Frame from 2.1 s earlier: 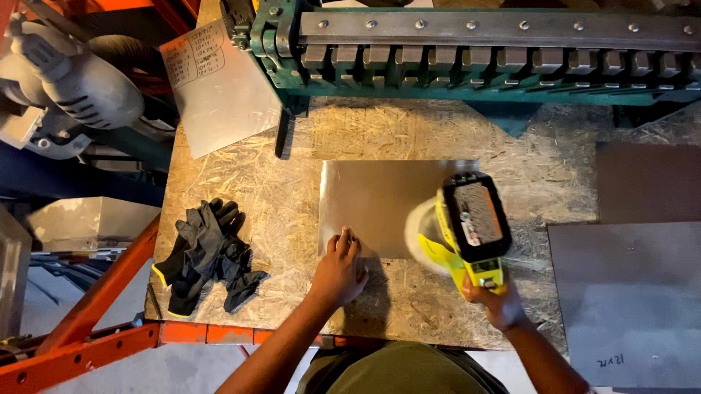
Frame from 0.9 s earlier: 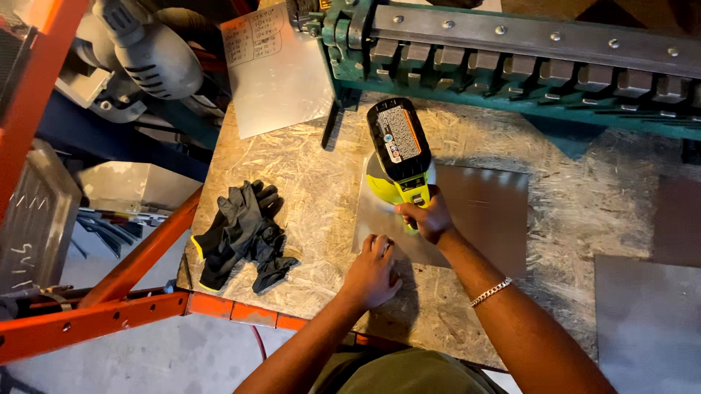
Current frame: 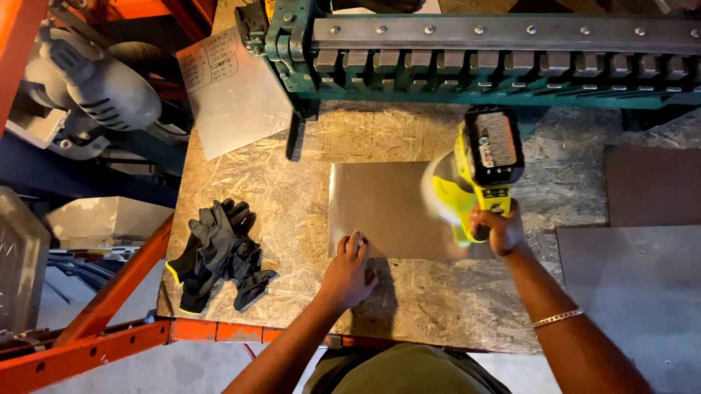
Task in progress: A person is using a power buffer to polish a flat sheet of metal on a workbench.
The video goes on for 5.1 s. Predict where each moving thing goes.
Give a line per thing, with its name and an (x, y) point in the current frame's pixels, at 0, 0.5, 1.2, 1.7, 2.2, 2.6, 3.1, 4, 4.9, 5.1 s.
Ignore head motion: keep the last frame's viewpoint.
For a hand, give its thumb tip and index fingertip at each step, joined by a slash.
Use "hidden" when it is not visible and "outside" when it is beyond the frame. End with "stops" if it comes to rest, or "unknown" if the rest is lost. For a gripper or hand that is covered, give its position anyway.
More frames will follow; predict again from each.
yellow-green cordless power buffer: (476, 175) (479, 219) (447, 176) (353, 168) (380, 170) (454, 173) (489, 196) (440, 188) (361, 223) (349, 228)
left hand: (372, 275)/(364, 243) (374, 275)/(365, 243) (374, 277)/(367, 245) (373, 278)/(366, 245) (373, 277)/(365, 246) (371, 278)/(366, 245) (373, 278)/(368, 245) (337, 208)/(352, 189) (335, 184)/(350, 178) (338, 185)/(357, 183)
right hand: (468, 211)/(474, 225) (498, 249)/(484, 263) (440, 216)/(450, 222) (353, 210)/(365, 207) (379, 212)/(391, 215) (452, 210)/(469, 201) (484, 240)/(494, 239) (441, 221)/(444, 239) (366, 275)/(375, 262) (364, 280)/(371, 270)

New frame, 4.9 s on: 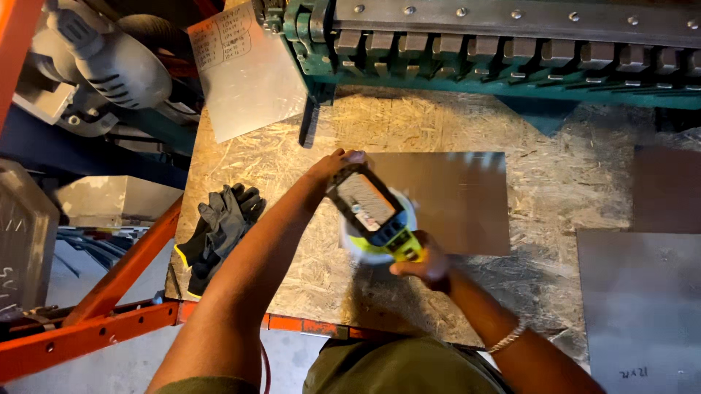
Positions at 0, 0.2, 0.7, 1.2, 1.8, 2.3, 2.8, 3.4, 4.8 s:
yellow-green cordless power buffer: (376, 217) (364, 221) (378, 219) (376, 221) (377, 228) (362, 230) (440, 225) (503, 199) (382, 154)
left hand: (348, 174)/(364, 168) (351, 175)/(371, 174) (351, 180)/(367, 165) (343, 182)/(366, 171) (353, 178)/(367, 177) (355, 177)/(373, 174) (346, 179)/(367, 173) (356, 222)/(371, 169) (371, 242)/(364, 229)
right hand: (380, 271)/(389, 257) (377, 275)/(384, 265) (385, 272)/(398, 268) (385, 274)/(398, 268) (396, 278)/(402, 265) (373, 280)/(382, 257) (453, 284)/(465, 259) (501, 246)/(510, 241) (382, 194)/(393, 191)

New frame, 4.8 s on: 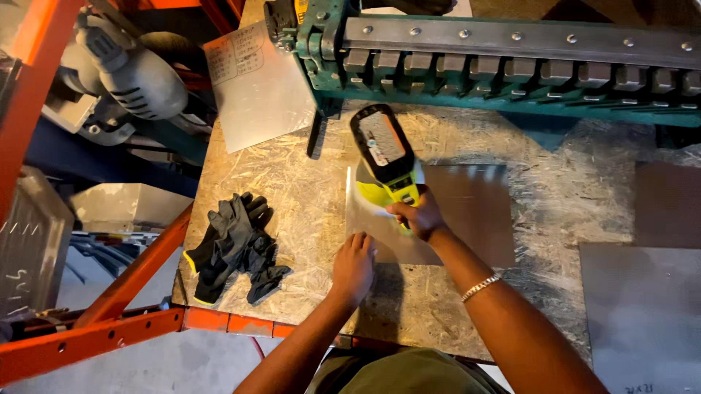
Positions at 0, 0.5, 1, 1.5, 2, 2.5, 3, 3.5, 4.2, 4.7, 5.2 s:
yellow-green cordless power buffer: (387, 166) (493, 180) (523, 212) (488, 239) (487, 181) (508, 206) (494, 236) (494, 174) (500, 241) (470, 207) (469, 167)
right hand: (387, 205)/(397, 202) (484, 215)/(493, 220) (518, 262)/(532, 256) (483, 292)/(489, 297) (519, 214)/(490, 218) (501, 256)/(515, 246) (483, 288)/(490, 290) (476, 209)/(486, 227) (494, 297)/(492, 297) (483, 248)/(477, 249) (452, 200)/(462, 220)

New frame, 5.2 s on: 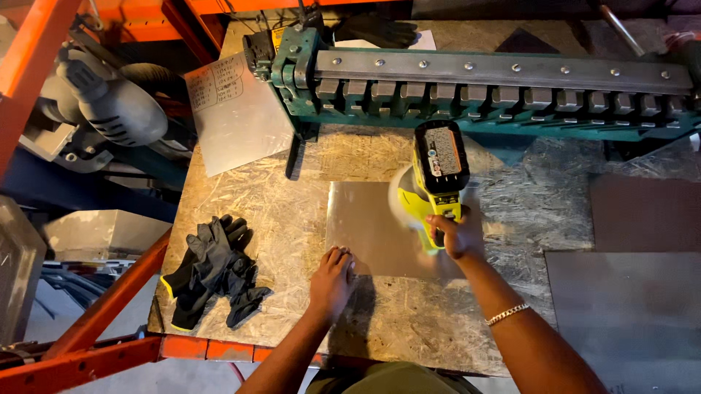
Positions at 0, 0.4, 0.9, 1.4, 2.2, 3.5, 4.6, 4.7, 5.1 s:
yellow-green cordless power buffer: (435, 183) (468, 186) (467, 194) (394, 185) (395, 189) (387, 200) (471, 206) (484, 209) (469, 224)
left hand: (352, 266)/(350, 258) (352, 266)/(351, 259) (352, 265)/(352, 260) (353, 267)/(352, 260) (352, 268)/(351, 259) (352, 272)/(355, 260) (350, 282)/(352, 273) stops
right hand: (421, 214)/(431, 232) (451, 216)/(466, 235) (450, 226)/(468, 225) (385, 221)/(396, 229) (389, 222)/(401, 225) (386, 238)/(403, 233) (485, 231)/(477, 237) (476, 240)/(482, 255) (506, 248)/(475, 261)

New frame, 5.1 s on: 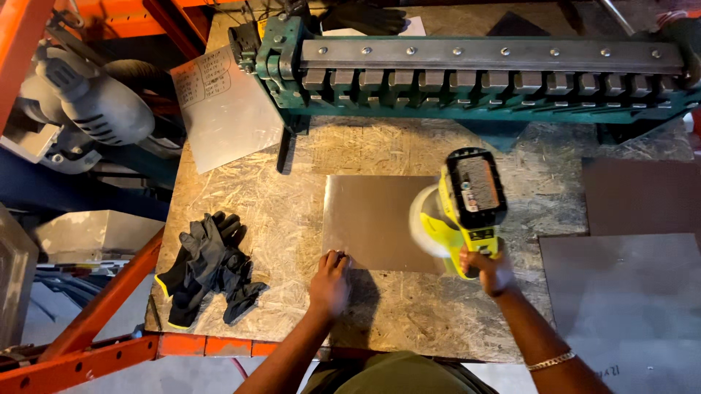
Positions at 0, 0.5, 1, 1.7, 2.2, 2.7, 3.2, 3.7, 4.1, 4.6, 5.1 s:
yellow-green cordless power buffer: (463, 211) (378, 201) (353, 204) (430, 207) (478, 221) (460, 232) (360, 225) (350, 241) (422, 235) (480, 220) (449, 172)
left hand: (345, 277)/(347, 263) (345, 272)/(339, 247) (347, 262)/(306, 238) (348, 267)/(342, 237) (326, 213)/(336, 195) (325, 201)/(336, 193) (314, 202)/(324, 197) (317, 208)/(326, 199) (314, 206)/(335, 196) (327, 224)/(337, 195) (330, 220)/(340, 195)
right hand: (501, 233)/(470, 248) (380, 243)/(394, 248) (358, 252)/(367, 249) (431, 245)/(443, 245) (508, 246)/(487, 261) (467, 271)/(473, 271) (369, 276)/(378, 266) (360, 291)/(367, 290) (430, 287)/(446, 265) (506, 253)/(483, 263) (442, 204)/(453, 222)

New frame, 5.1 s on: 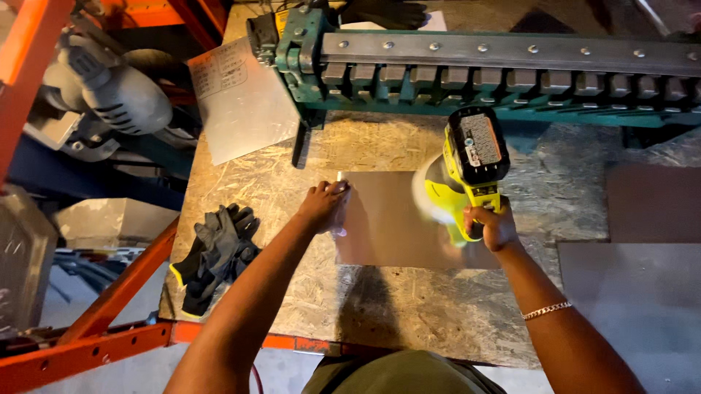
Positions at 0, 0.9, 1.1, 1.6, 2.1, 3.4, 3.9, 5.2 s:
yellow-green cordless power buffer: (466, 173) (453, 236) (439, 221) (426, 174) (410, 197) (431, 185) (370, 172) (482, 176)
left hand: (342, 217)/(353, 193) (340, 234)/(347, 193) (339, 231)/(348, 193) (339, 225)/(351, 194) (333, 216)/(349, 193) (338, 228)/(350, 185) (338, 219)/(319, 177) (345, 235)/(332, 193)
right hand: (457, 206)/(469, 224) (453, 287)/(470, 275) (432, 267)/(452, 265) (462, 198)/(430, 223) (407, 235)/(418, 253) (421, 224)/(431, 236) (367, 212)/(378, 217) (508, 202)/(480, 210)

